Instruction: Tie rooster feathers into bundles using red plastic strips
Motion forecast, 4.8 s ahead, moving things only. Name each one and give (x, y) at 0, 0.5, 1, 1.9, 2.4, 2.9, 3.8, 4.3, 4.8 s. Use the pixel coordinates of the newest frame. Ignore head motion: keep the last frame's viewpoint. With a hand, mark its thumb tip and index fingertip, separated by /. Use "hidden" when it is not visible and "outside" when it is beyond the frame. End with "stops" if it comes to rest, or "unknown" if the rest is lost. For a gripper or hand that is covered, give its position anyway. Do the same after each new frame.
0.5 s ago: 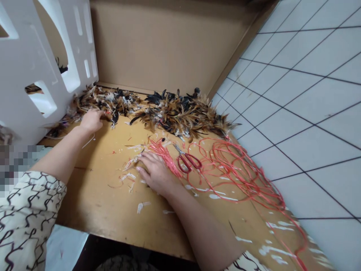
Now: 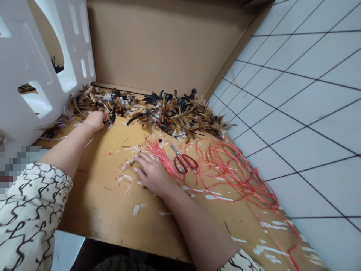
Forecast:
loose clump of black and brown feathers: (106, 117) (117, 145) (117, 144) (115, 144) (113, 145) (113, 145) (120, 147) (112, 145) (112, 145)
left hand: (99, 124)/(103, 123) (123, 140)/(123, 140) (122, 142)/(123, 141) unknown
right hand: (135, 168)/(132, 160) (133, 168)/(130, 161) (136, 163)/(132, 160) (132, 168)/(131, 168) (136, 163)/(131, 160) (136, 163)/(131, 159) (126, 157)/(129, 155) (134, 157)/(133, 158) (131, 165)/(128, 166)

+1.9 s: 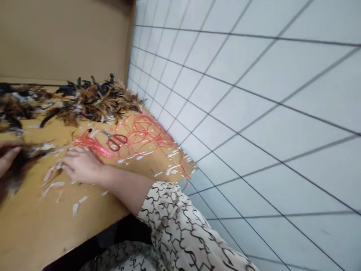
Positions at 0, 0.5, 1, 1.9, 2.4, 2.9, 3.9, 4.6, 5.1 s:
loose clump of black and brown feathers: (24, 152) (21, 154) (21, 154) (28, 151) (18, 154) (18, 154) (19, 150) outside outside
right hand: (61, 167)/(61, 167) (63, 159)/(58, 159) (63, 159)/(56, 158) (41, 158)/(48, 155) (56, 154)/(57, 156) (56, 165)/(52, 167) (57, 162)/(53, 167) (58, 163)/(54, 166) (59, 153)/(56, 152)

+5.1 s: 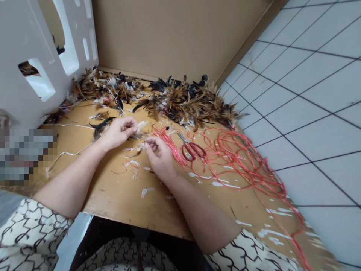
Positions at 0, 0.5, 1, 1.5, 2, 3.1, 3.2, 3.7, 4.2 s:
small bunch of light brown feathers: (139, 127) (146, 139) (156, 136) (153, 136) (153, 136) (154, 137) (152, 137) stops
left hand: (136, 129)/(137, 131) (139, 140)/(141, 144) (131, 128)/(134, 129) (130, 132)/(132, 134) (140, 137)/(141, 140) (130, 136)/(135, 137) (130, 139)/(135, 140) (130, 134)/(132, 137) (137, 136)/(139, 138)
right hand: (146, 144)/(143, 142) (148, 143)/(144, 142) (155, 137)/(153, 140) (151, 138)/(153, 141) (153, 137)/(153, 140) (152, 137)/(153, 142) (150, 138)/(152, 143) (149, 138)/(152, 144) (149, 141)/(152, 143)

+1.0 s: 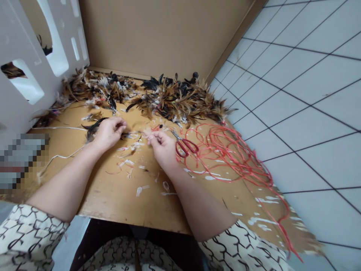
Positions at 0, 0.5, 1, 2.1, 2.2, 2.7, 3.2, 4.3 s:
small bunch of light brown feathers: (149, 134) (146, 135) (146, 135) (147, 135) (145, 135) (145, 137) (143, 137) (140, 140)
left hand: (124, 128)/(127, 129) (124, 131)/(126, 134) (133, 136)/(135, 139) (124, 135)/(129, 137) (123, 138)/(129, 140) (124, 133)/(125, 136) (130, 135)/(133, 137) (130, 135)/(134, 136)
right hand: (148, 135)/(146, 138) (144, 137)/(146, 139) (145, 136)/(146, 138) (145, 136)/(146, 140) (143, 137)/(145, 141) (142, 137)/(145, 143) (142, 140)/(145, 141) (141, 143)/(143, 145)

